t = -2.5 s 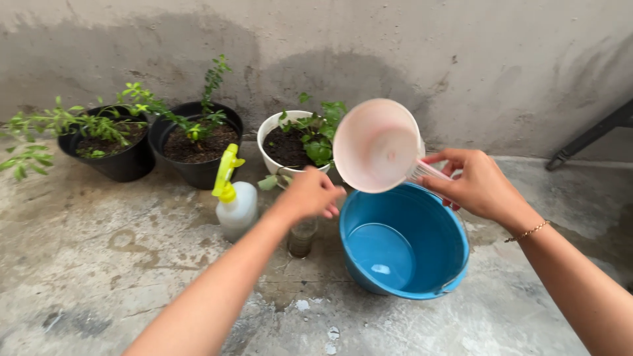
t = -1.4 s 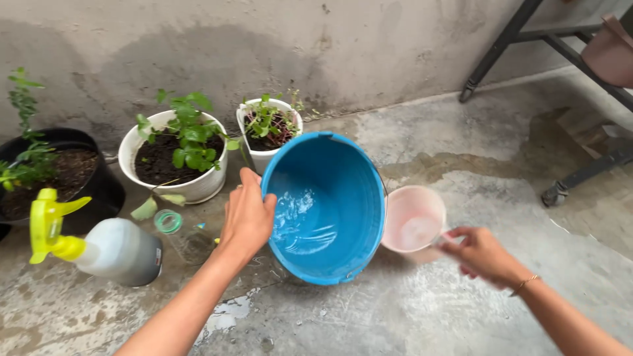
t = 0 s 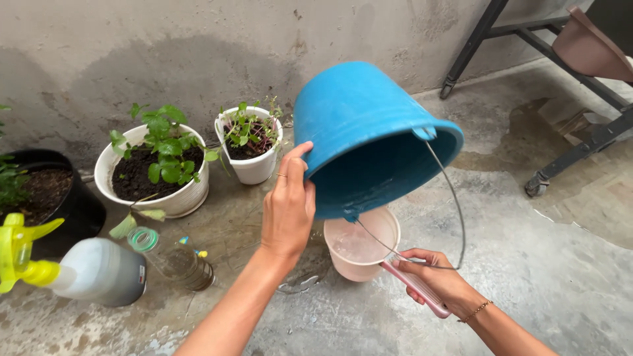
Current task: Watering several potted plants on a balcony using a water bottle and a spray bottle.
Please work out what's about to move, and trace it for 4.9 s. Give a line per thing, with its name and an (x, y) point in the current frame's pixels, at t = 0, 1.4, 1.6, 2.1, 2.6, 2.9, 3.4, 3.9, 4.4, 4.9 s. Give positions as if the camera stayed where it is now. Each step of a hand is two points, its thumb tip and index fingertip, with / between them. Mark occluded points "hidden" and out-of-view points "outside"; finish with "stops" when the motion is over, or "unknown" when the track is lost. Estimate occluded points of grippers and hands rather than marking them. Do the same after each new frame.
pink plastic water dipper: (362, 243) (406, 160) (351, 162) (240, 197) (232, 206) (237, 207) (229, 210) (225, 210) (230, 211) (232, 210)
blue plastic bucket: (368, 140) (339, 210) stops
clear water bottle: (180, 263) (180, 263) (180, 263) (180, 263) (190, 301) (204, 299) (200, 305) (197, 306) (204, 304) (212, 297)
left hand: (305, 182)/(304, 161) (305, 222)/(302, 206) (271, 230)/(270, 214) (238, 259)/(201, 223) (242, 243)/(229, 226) (249, 244)/(235, 228) (247, 249)/(234, 234) (247, 251)/(232, 234) (246, 254)/(230, 232) (240, 250)/(235, 230)
right hand: (396, 262)/(392, 263) (423, 217)/(430, 200) (387, 215)/(390, 194) (313, 230)/(312, 205) (305, 233)/(302, 205) (307, 233)/(306, 203) (301, 234)/(299, 204) (299, 236)/(298, 205) (303, 238)/(301, 205) (303, 237)/(303, 205)

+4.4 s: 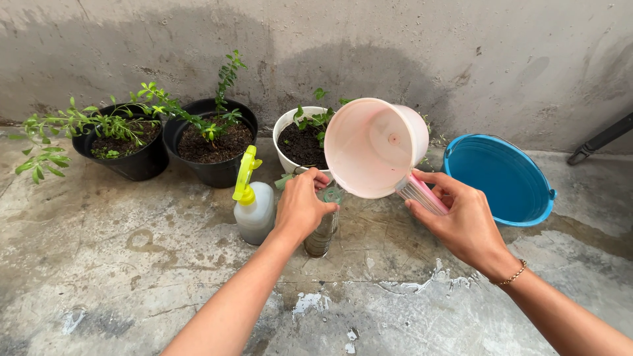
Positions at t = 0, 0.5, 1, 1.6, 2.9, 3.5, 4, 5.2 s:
pink plastic water dipper: (375, 148) (378, 147) (377, 144) (376, 142) (490, 177) (474, 182) (482, 200) (482, 200)
clear water bottle: (322, 230) (326, 229) (324, 227) (323, 225) (308, 228) stops
blue and yellow sprinkler cap: (329, 204) (329, 204) (329, 204) (329, 204) (329, 204) (329, 204) hidden (324, 173)
left hand: (336, 209)/(324, 184) (329, 204)/(328, 184) (324, 198)/(329, 183) (321, 195)/(330, 181) (412, 211)/(420, 203) (389, 204)/(395, 195) (335, 192)/(327, 182) (329, 179)/(313, 166)
right hand: (409, 206)/(414, 174) (410, 205)/(417, 174) (409, 203)/(415, 171) (407, 202)/(412, 169) (482, 213)/(497, 201) (450, 209)/(469, 179) (346, 225)/(351, 194) (366, 175)/(358, 173)

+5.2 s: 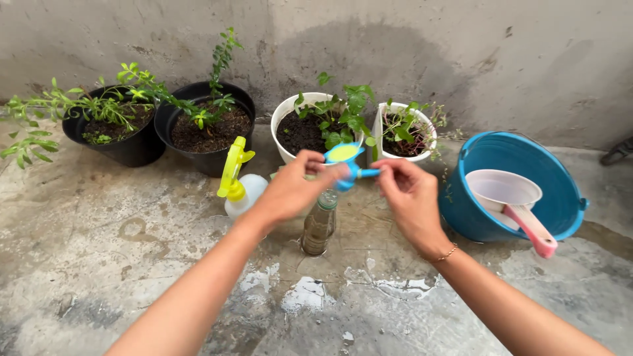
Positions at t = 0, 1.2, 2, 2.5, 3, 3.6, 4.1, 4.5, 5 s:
clear water bottle: (319, 224) (323, 236) (322, 238) (319, 236) (315, 236) (315, 237) (316, 236) (316, 239) (285, 257)
blue and yellow sprinkler cap: (347, 166) (338, 186) (341, 191) (341, 193) (338, 195) (331, 196) (325, 191) (323, 191) (275, 199)
left hand: (344, 174)/(323, 161) (331, 220)/(333, 196) (331, 218)/(337, 202) (328, 215)/(337, 200) (326, 220)/(339, 197) (326, 219)/(335, 208) (323, 215)/(331, 209) (323, 219)/(326, 211) (295, 225)/(290, 212)
right hand: (381, 170)/(373, 168) (322, 209)/(342, 191) (326, 221)/(333, 178) (326, 213)/(332, 193) (327, 217)/(326, 193) (328, 216)/(321, 191) (323, 211)/(328, 188) (325, 209)/(325, 198) (295, 234)/(290, 191)

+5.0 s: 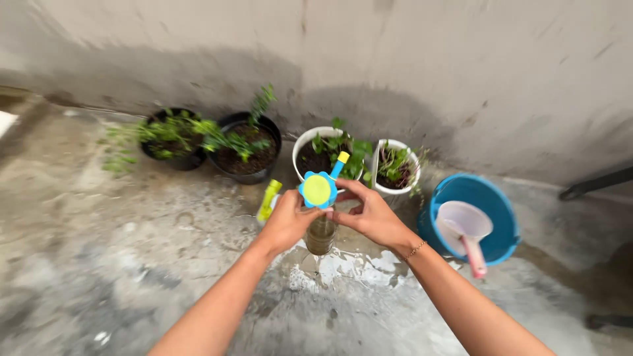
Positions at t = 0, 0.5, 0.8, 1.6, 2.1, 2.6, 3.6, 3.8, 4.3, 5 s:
clear water bottle: (320, 231) (40, 281) hidden hidden hidden hidden hidden hidden hidden hidden
blue and yellow sprinkler cap: (320, 188) outside hidden hidden hidden hidden hidden hidden hidden hidden
left hand: (329, 210)/(326, 199) outside unknown
right hand: (327, 217)/(329, 183) (20, 348)/(62, 189) outside unknown

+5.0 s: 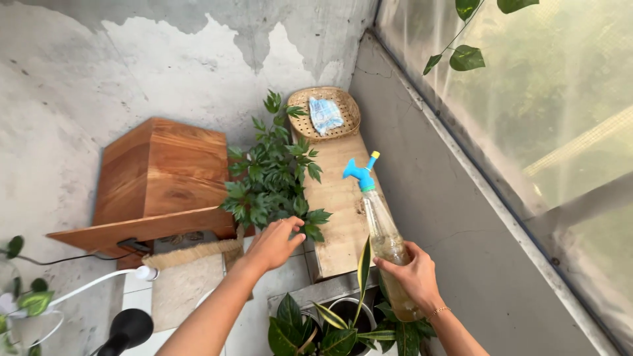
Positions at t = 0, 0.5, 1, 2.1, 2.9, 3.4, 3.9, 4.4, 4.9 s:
clear water bottle: (392, 259) (361, 214) (352, 198) (342, 176) (338, 172) (342, 172) (350, 168) (355, 180) (357, 191)
blue and yellow sprinkler cap: (361, 173) (329, 154) (329, 146) (307, 158) (298, 160) (303, 163) (311, 161) (314, 175) (314, 186)
left hand: (302, 236)/(299, 224) (292, 179)/(291, 172) (310, 157)/(311, 154) (300, 209)/(284, 187) (299, 210)/(286, 185) (299, 210)/(286, 185) (299, 210)/(286, 185) (294, 213)/(286, 185) (276, 206)/(289, 182)
right hand: (378, 260)/(395, 246) (350, 219)/(370, 210) (340, 199)/(361, 195) (338, 186)/(347, 174) (337, 183)/(344, 166) (345, 169)/(344, 163) (351, 164)/(351, 160) (355, 175)/(356, 175) (355, 193)/(360, 191)

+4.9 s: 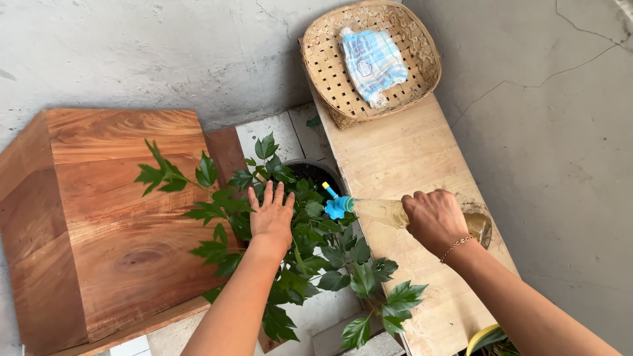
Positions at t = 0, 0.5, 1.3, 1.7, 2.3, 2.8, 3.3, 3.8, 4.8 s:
clear water bottle: (415, 216) (413, 200) (360, 178) (367, 183) (403, 176) (410, 172) (386, 169) (378, 168) (361, 179)
blue and yellow sprinkler cap: (337, 206) (335, 188) (279, 181) (287, 185) (324, 172) (325, 165) (305, 163) (314, 154) (304, 160)
left hand: (279, 242)/(291, 193) (305, 255)/(284, 197) (330, 259)/(302, 214) (327, 259)/(301, 212) (324, 257)/(299, 208) (323, 259)/(299, 209) (323, 257)/(299, 207) (319, 253)/(297, 203) (319, 249)/(300, 198)
right hand: (412, 220)/(422, 218) (409, 215)/(415, 192) (356, 172)/(356, 168) (362, 177)/(365, 178) (401, 176)/(405, 173) (406, 184)/(407, 158) (380, 160)/(385, 158) (374, 176)/(381, 168) (352, 189)/(367, 180)

